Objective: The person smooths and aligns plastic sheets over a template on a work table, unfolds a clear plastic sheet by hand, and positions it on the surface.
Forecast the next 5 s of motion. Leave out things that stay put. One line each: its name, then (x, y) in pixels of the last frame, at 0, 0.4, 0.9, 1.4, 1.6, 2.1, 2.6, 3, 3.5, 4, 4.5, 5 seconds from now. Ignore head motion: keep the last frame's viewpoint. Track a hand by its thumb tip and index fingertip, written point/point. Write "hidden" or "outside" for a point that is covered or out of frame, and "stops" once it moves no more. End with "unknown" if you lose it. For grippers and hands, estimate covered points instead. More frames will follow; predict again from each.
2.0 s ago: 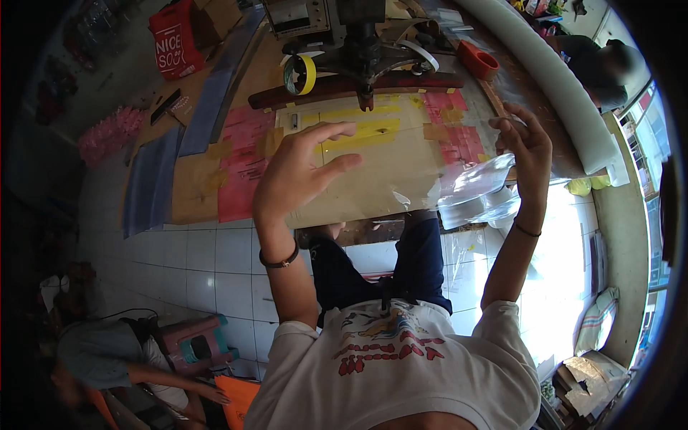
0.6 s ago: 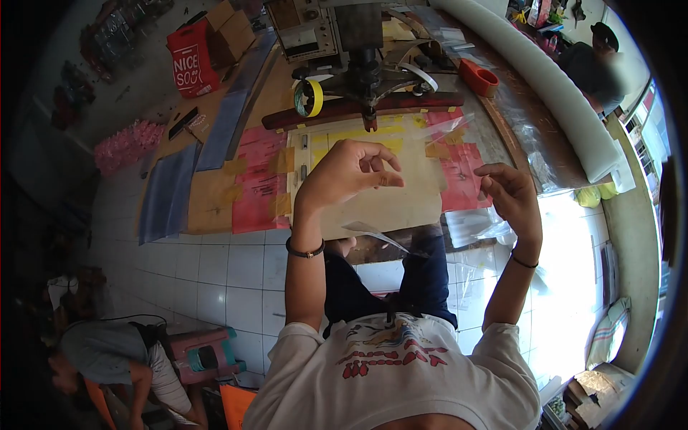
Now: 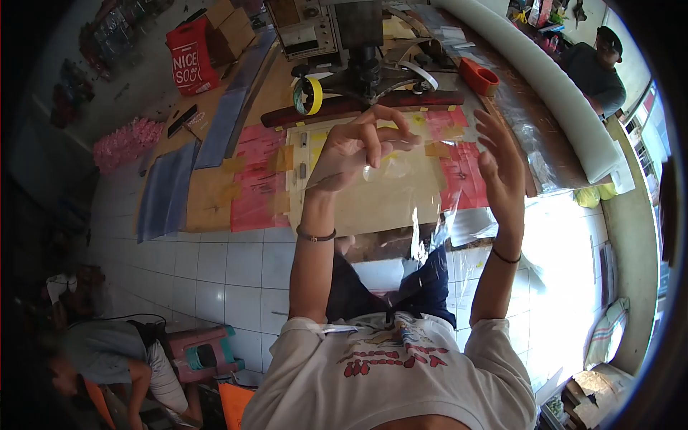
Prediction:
clear plastic sheet: (414, 210) (369, 202) (364, 204) (363, 188) (363, 183) stops
left hand: (394, 150)/(380, 164) (284, 142)/(309, 133) (358, 178)/(344, 149) (348, 159)/(325, 133) (344, 151)/(322, 128) (341, 148)/(322, 127) (338, 145)/(320, 124) (339, 154)/(318, 129) (338, 151)/(318, 132) (338, 154)/(316, 125) (332, 148)/(312, 123) (330, 142)/(316, 122)
right hand: (476, 161)/(470, 128) (431, 143)/(432, 137) (393, 167)/(391, 145) (387, 146)/(387, 127) (381, 149)/(382, 130) (375, 145)/(378, 124) (391, 132)/(396, 113) (404, 134)/(409, 114) (403, 138)/(407, 117) (405, 139)/(405, 118) (403, 137)/(403, 117) (406, 129)/(409, 113)

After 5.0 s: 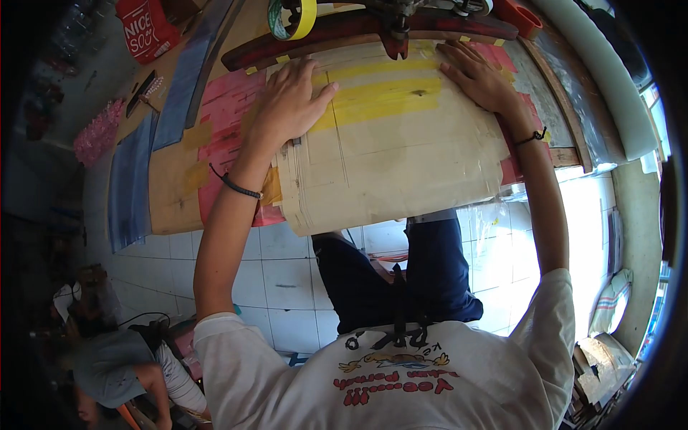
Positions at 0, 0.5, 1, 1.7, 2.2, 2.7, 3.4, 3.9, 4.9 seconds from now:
clear plastic sheet: (391, 140) (389, 135) (389, 136) (386, 135) (390, 134) (390, 133) (389, 134) (390, 134) (375, 126)
left hand: (332, 84)/(308, 57) (348, 83)/(307, 55) (347, 85)/(306, 56) (347, 84)/(305, 55) (344, 81)/(305, 54) (236, 1)/(244, 0) (251, 26)/(256, 18) (310, 78)/(313, 73) (339, 100)/(308, 60)

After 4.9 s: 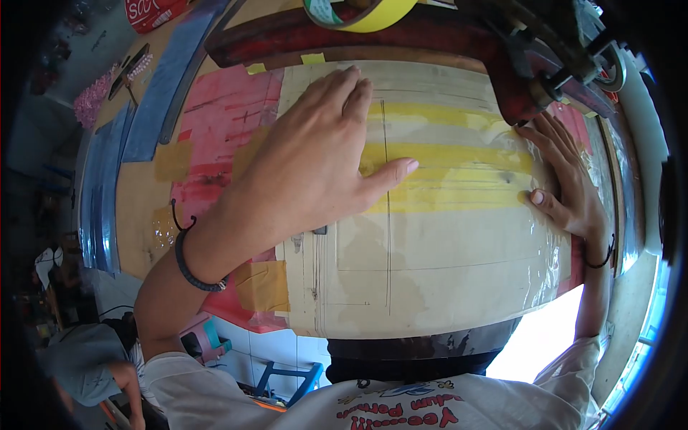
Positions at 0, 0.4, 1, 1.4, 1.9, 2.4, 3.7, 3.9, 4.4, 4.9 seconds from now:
clear plastic sheet: (441, 215) (444, 214) (447, 214) (454, 220) (450, 216) (452, 220) (440, 225) (440, 226) (452, 230) (447, 227)
left hand: (398, 162)/(360, 77) (405, 162)/(359, 74) (407, 160)/(364, 73) (407, 157)/(367, 74) (403, 148)/(352, 68) (409, 147)/(357, 76) unknown
right hand: (530, 196)/(527, 129) (528, 187)/(527, 125) (524, 207)/(523, 132) (521, 228)/(516, 151) (536, 160)/(539, 113) (532, 153)/(540, 108) (526, 213)/(521, 143) (526, 215)/(521, 143) (530, 204)/(528, 138) (537, 154)/(537, 113)

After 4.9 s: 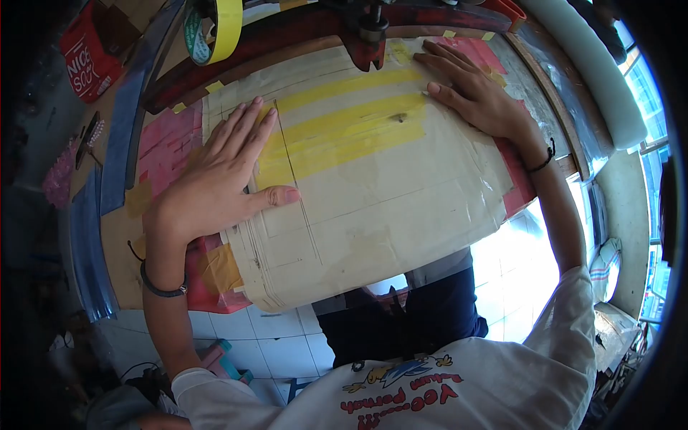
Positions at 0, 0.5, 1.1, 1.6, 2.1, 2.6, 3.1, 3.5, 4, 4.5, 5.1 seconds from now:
clear plastic sheet: (360, 181) (351, 180) (356, 175) (384, 179) (367, 185) (367, 185) (368, 185) (372, 190) (382, 199) (392, 216) (383, 189)
left hand: (290, 199)/(264, 110) (294, 202)/(268, 122) (296, 200)/(270, 126) (362, 297)/(335, 253) (347, 273)/(328, 257) (348, 270)/(328, 255) (351, 273)/(327, 257) (354, 282)/(331, 262) (354, 293)/(336, 270) (345, 293)/(338, 259) (325, 212)/(292, 161)
right hand: (430, 89)/(424, 56) (464, 113)/(448, 94) (467, 132)/(453, 109) (505, 191)/(500, 168) (505, 187)/(501, 171) (507, 183)/(501, 172) (509, 183)/(503, 172) (512, 184)/(508, 174) (517, 188)/(513, 176) (516, 188)/(512, 177) (424, 130)/(407, 83)

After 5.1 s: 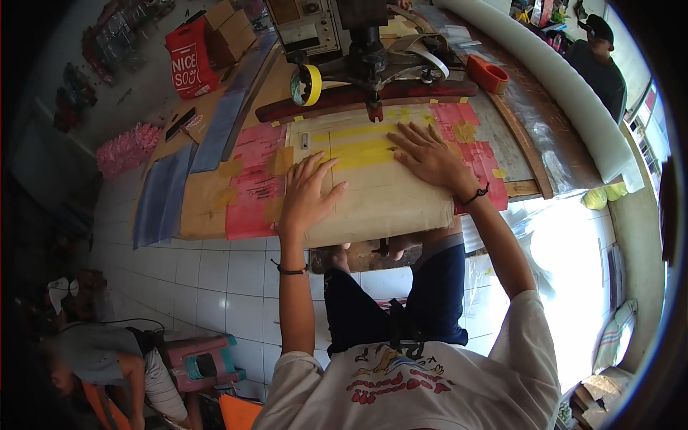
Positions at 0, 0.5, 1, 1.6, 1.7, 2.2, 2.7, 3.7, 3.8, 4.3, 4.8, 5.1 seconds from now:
clear plastic sheet: (376, 181) (377, 190) (380, 186) (376, 164) (375, 168) (380, 181) (383, 186) (381, 186) (381, 183) (372, 186) stops
left hand: (344, 183)/(333, 157) (346, 187)/(333, 166) (326, 152)/(316, 124) (302, 124)/(285, 94) (299, 125)/(283, 97) (300, 141)/(307, 136) (339, 158)/(345, 144) (353, 188)/(324, 153) (363, 208)/(341, 169) (357, 166)/(337, 139) (348, 149)/(327, 122) (350, 151)/(325, 121)
right hand: (400, 152)/(397, 129) (441, 178)/(444, 159) (457, 134)/(458, 127) (469, 117)/(465, 101) (464, 129)/(460, 109) (463, 131)/(454, 124) (449, 159)/(444, 149) (448, 179)/(460, 150) (444, 189)/(453, 157) (411, 155)/(416, 127) (398, 137)/(403, 115) (395, 139)/(400, 116)

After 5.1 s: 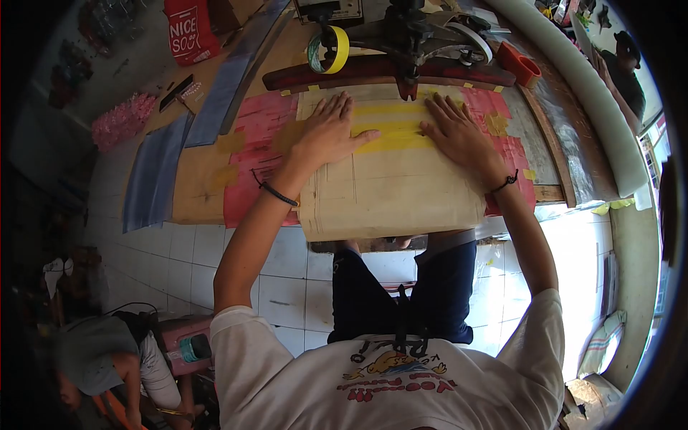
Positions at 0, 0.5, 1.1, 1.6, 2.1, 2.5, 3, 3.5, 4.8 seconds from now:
left hand: (374, 132)/(345, 94) (369, 119)/(341, 90) (356, 113)/(332, 91) (346, 115)/(328, 95) (353, 182)/(333, 146) (322, 211)/(311, 182) (331, 230)/(317, 207) stops

